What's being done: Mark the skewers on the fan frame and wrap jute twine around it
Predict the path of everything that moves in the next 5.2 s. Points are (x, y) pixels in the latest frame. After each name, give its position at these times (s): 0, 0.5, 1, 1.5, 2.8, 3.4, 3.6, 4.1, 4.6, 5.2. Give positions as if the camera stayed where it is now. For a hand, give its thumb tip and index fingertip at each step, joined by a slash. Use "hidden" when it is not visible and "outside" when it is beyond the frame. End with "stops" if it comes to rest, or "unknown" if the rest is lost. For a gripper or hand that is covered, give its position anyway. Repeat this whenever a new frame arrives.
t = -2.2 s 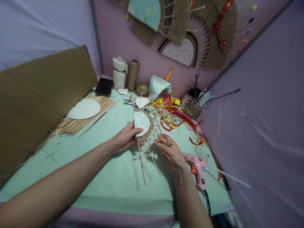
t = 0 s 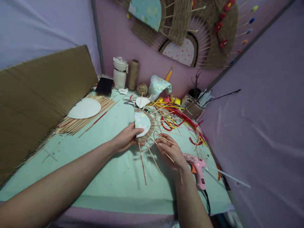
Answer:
semicircular fan frame with skewers: (145, 125) (140, 125) (139, 125) (144, 130) (141, 127) (144, 129) (145, 130) stops
pink hot glue gun: (198, 167) (198, 167) (198, 167) (198, 167) (197, 163) (207, 170) (191, 164) (186, 162) stops
loose strand of jute twine: (157, 136) (155, 134) (157, 131) (159, 130) (152, 137) (156, 142) (157, 144) stops
left hand: (145, 130)/(146, 124) (140, 132)/(145, 124) (138, 130)/(144, 122) (144, 133)/(151, 130) (142, 130)/(146, 123) (147, 134)/(149, 129) (148, 136)/(150, 131) stops
right hand: (158, 144)/(161, 135) (159, 141)/(158, 135) (168, 147)/(167, 147) (157, 144)/(157, 132) (191, 164)/(195, 171) (195, 174)/(190, 170) (185, 169)/(180, 166) (181, 164)/(175, 158) (181, 164)/(175, 160) (180, 165)/(176, 162)

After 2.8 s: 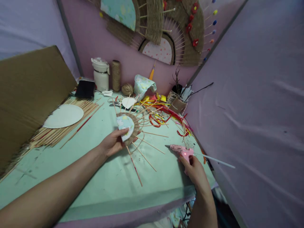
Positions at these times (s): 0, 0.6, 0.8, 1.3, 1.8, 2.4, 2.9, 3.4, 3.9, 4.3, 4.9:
semicircular fan frame with skewers: (129, 128) (132, 129) (133, 131) (134, 131) (134, 131) (134, 132) (135, 132) (134, 132) (132, 130) (129, 127) (136, 135)
pink hot glue gun: (184, 153) (190, 157) (176, 155) (171, 153) (171, 153) (171, 153) (170, 154) (174, 153) (177, 153) (181, 149) (181, 151)
loose strand of jute twine: (141, 136) (145, 140) (146, 142) (146, 143) (146, 143) (146, 143) (146, 144) (146, 144) (145, 140) (142, 136) (146, 150)
left hand: (130, 130)/(134, 123) (135, 134)/(137, 129) (137, 136)/(138, 131) (137, 136)/(139, 131) (138, 136)/(139, 132) (138, 136)/(139, 132) (138, 136)/(139, 133) (138, 137)/(140, 133) (136, 133)/(138, 129) (133, 129)/(134, 125) (135, 136)/(142, 137)
right hand: (180, 155)/(184, 161) (181, 163)/(178, 160) (172, 161)/(169, 159) (169, 156)/(164, 152) (168, 157)/(164, 154) stops

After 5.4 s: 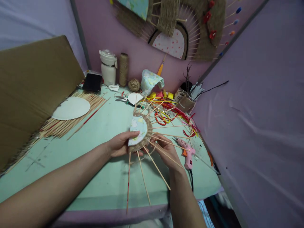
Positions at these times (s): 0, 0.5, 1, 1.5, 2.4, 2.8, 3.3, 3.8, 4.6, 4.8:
semicircular fan frame with skewers: (141, 132) (141, 131) (140, 131) (140, 131) (134, 122) (139, 128) stops
loose strand of jute twine: (154, 142) (154, 142) (154, 142) (154, 143) (150, 131) (151, 141) stops
left hand: (141, 134)/(148, 135) (141, 134)/(148, 135) (142, 133)/(148, 134) (141, 133)/(147, 133) (136, 124)/(139, 122) (140, 129)/(144, 130) (142, 133)/(146, 134) (142, 133)/(146, 134) stops
right hand: (151, 142)/(150, 143) (155, 145)/(156, 142) (158, 142)/(156, 142) (158, 142)/(157, 144) (161, 136)/(161, 137) (156, 143)/(154, 148) (150, 150)/(154, 150) (150, 150)/(154, 151) (151, 150)/(154, 151) (153, 146)/(153, 150)

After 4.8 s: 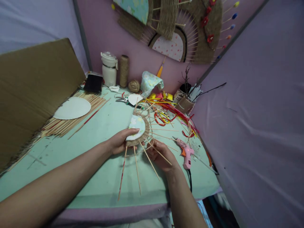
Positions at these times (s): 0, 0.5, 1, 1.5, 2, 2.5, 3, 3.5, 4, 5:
semicircular fan frame with skewers: (139, 129) (135, 126) (136, 126) (137, 126) (135, 125) (135, 126) (132, 129) (132, 130) (137, 130) (137, 128)
pink hot glue gun: (187, 152) (187, 152) (187, 150) (188, 147) (190, 149) (171, 152) (160, 149) (156, 147) (165, 149) (165, 151)
loose strand of jute twine: (150, 142) (150, 134) (149, 135) (151, 131) (150, 130) (147, 124) (140, 116) (139, 116) (137, 112) (136, 112)
left hand: (140, 131)/(144, 132) (134, 123)/(140, 125) (136, 124)/(139, 124) (138, 123)/(139, 121) (136, 121)/(139, 121) (134, 120)/(138, 124) (132, 120)/(143, 124) (133, 120)/(143, 125) (137, 123)/(139, 128) (137, 123)/(140, 126)
right hand: (152, 145)/(153, 150) (160, 145)/(160, 153) (185, 156)/(190, 164) (185, 154)/(188, 154) (184, 152)/(180, 155) (169, 154)/(161, 160) (157, 151)/(149, 157) (154, 149)/(145, 156) (166, 150)/(160, 159) (166, 151)/(157, 159)

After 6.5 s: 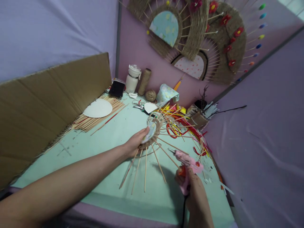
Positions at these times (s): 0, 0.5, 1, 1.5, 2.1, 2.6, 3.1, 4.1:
semicircular fan frame with skewers: (151, 133) (147, 131) (151, 131) (141, 119) (137, 117) (141, 121) (147, 128) (151, 130)
pink hot glue gun: (188, 165) (196, 172) (200, 173) stops
loose strand of jute twine: (155, 120) (158, 126) (160, 137) (161, 126) (161, 125) (161, 126) (163, 128) (165, 133)
left hand: (151, 127)/(154, 131) (147, 124)/(150, 128) (151, 127)/(152, 128) (142, 117)/(142, 118) (140, 114)/(139, 114) (144, 118)/(143, 118) (150, 124)/(149, 125) (154, 127)/(152, 126)
right hand: (188, 166)/(181, 177) (196, 170)/(197, 175) (158, 142)/(155, 145) (171, 137)/(169, 139) (173, 139)/(171, 139) (171, 136)/(169, 138) (168, 135)/(166, 138) (169, 135)/(166, 137)

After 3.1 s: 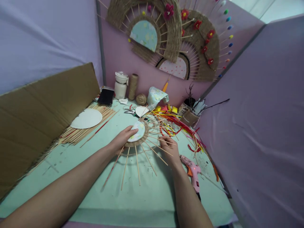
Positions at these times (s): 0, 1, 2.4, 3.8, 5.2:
left hand: (140, 129)/(140, 129) (144, 131)/(143, 130) (135, 124)/(133, 123) (138, 126)/(136, 124) (140, 128)/(137, 126)
right hand: (159, 137)/(159, 140) (161, 136)/(159, 138) (169, 137)/(168, 136) (162, 138)/(154, 138) (161, 141)/(156, 139)

